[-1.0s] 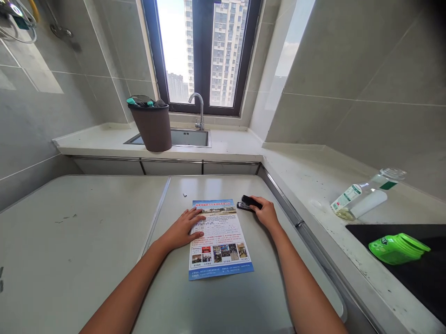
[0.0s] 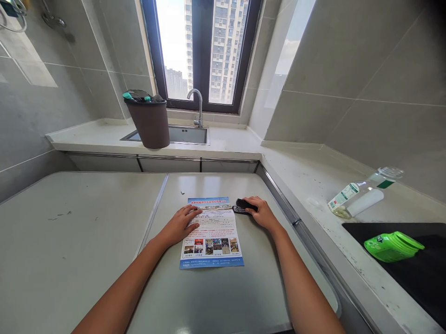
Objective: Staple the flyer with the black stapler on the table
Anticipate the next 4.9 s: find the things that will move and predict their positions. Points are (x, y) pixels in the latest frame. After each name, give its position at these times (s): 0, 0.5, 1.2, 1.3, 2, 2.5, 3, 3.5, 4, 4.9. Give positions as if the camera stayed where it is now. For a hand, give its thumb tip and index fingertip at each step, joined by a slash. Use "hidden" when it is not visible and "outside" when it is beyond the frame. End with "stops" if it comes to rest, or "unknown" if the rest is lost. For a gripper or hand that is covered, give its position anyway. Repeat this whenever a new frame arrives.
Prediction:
black stapler: (245, 207) (239, 209) (213, 221) (213, 220) (217, 220) (216, 220) (213, 213) (210, 216) (219, 217) (211, 216)
left hand: (197, 223)/(203, 211) (198, 229)/(203, 215) (199, 229)/(203, 216) (199, 229)/(203, 215) (200, 229)/(205, 218) (200, 226)/(202, 220) (191, 205)/(198, 208) (190, 210)/(197, 208) (186, 203)/(188, 203) (206, 229)/(210, 215)
right hand: (246, 208)/(240, 200) (237, 213)/(230, 203) (215, 220)/(207, 210) (213, 221)/(205, 211) (231, 220)/(223, 215) (219, 223)/(217, 211) (220, 219)/(211, 216) (213, 225)/(203, 226) (220, 221)/(218, 210) (211, 227)/(199, 226)

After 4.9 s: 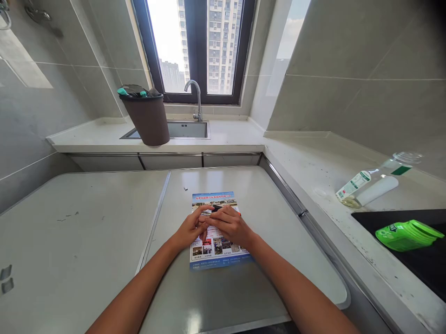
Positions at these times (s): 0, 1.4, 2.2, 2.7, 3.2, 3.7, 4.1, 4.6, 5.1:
left hand: (211, 225)/(213, 210) (193, 207)/(196, 210) (183, 193)/(186, 190) (180, 197)/(185, 198) (202, 212)/(203, 214) (202, 213)/(205, 212) (202, 214)/(207, 212) stops
right hand: (215, 222)/(204, 222) (250, 197)/(244, 190) (249, 197)/(245, 194) (250, 197)/(246, 194) (229, 204)/(224, 205) (220, 218)/(215, 206) stops

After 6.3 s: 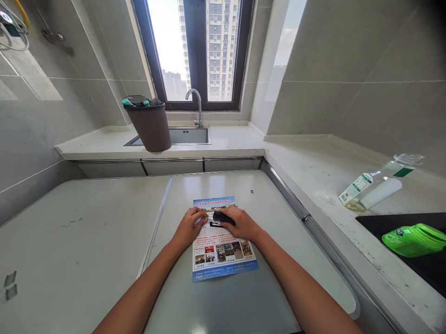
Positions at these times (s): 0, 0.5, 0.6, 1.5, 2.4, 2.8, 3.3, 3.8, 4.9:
black stapler: (223, 219) (224, 219) (223, 219) (222, 228) (246, 201) (241, 203) (239, 204) (239, 212) (229, 218)
blue and white printed flyer: (220, 237) (220, 237) (220, 237) (220, 237) (219, 238) (210, 236) (219, 250) (215, 251) (217, 255)
left hand: (206, 219)/(209, 217) (207, 220)/(210, 217) (207, 220)/(211, 217) (208, 227)/(210, 216) (198, 220)/(201, 212) (200, 217)/(199, 209) (197, 216)/(197, 215) (192, 212)/(194, 212) (196, 213)/(197, 214)
right hand: (222, 224)/(217, 212) (222, 224)/(218, 212) (222, 224)/(217, 212) (220, 232)/(214, 221) (249, 201)/(245, 193) (244, 204)/(238, 196) (242, 205)/(236, 198) (237, 213)/(231, 208) (226, 220)/(218, 212)

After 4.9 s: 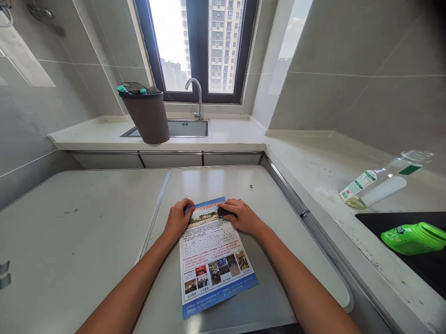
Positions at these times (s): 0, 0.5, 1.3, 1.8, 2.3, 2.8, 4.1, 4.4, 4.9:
black stapler: (226, 212) (223, 212) (222, 212) (222, 213) (230, 211) (234, 207) (226, 225) (249, 220) (259, 219)
blue and white printed flyer: (213, 250) (213, 250) (213, 249) (213, 249) (214, 251) (214, 250) (232, 243) (253, 235) (261, 233)
right hand: (224, 215)/(216, 206) (223, 214)/(213, 207) (223, 215)/(213, 208) (223, 215)/(213, 210) (224, 217)/(215, 217) (241, 210)/(233, 204) (234, 232)/(228, 225) (255, 227)/(243, 213) (262, 227)/(253, 211)

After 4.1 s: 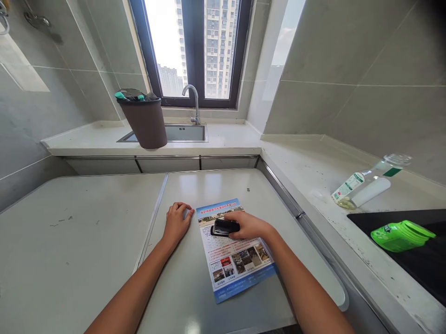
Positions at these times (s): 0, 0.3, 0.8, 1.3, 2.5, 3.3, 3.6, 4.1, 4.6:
black stapler: (225, 228) (248, 222) (257, 221) (179, 226) stops
blue and white printed flyer: (231, 246) (252, 237) (260, 235) (257, 236) (256, 237) (184, 242) (180, 243) stops
left hand: (192, 209)/(192, 210) (191, 210)/(192, 211) (190, 210)/(191, 211) (190, 210)/(190, 211) (189, 209)/(190, 211) (136, 201)/(136, 203) (139, 202)/(134, 204) (141, 202)/(137, 202) (141, 201)/(138, 203)
right hand: (233, 235)/(227, 228) (254, 229)/(242, 216) (261, 229)/(251, 214) (253, 196)/(256, 197) (251, 198)/(245, 192) (192, 205)/(182, 197) (189, 206)/(177, 196) (189, 203)/(184, 196) (187, 206)/(179, 197)

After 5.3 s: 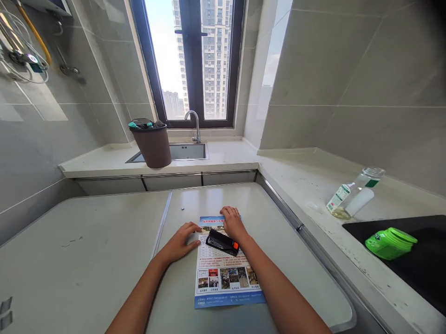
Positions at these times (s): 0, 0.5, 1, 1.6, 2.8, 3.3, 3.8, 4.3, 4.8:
black stapler: (222, 243) (221, 241) (219, 239) (221, 236) (222, 236) (221, 235) (218, 228) (217, 231) (229, 225)
left hand: (200, 240)/(202, 233) (203, 247)/(205, 238) (202, 247)/(204, 238) (203, 246)/(204, 238) (208, 246)/(208, 238) (206, 242)/(204, 239) (200, 225)/(201, 221) (199, 227)/(203, 224) (194, 221)/(196, 219)
right hand: (228, 220)/(220, 214) (220, 228)/(219, 224) (222, 245)/(214, 231) (224, 245)/(218, 226) (235, 235)/(229, 229) (222, 242)/(220, 228) (227, 232)/(216, 226) (223, 235)/(212, 233) (228, 231)/(228, 221)

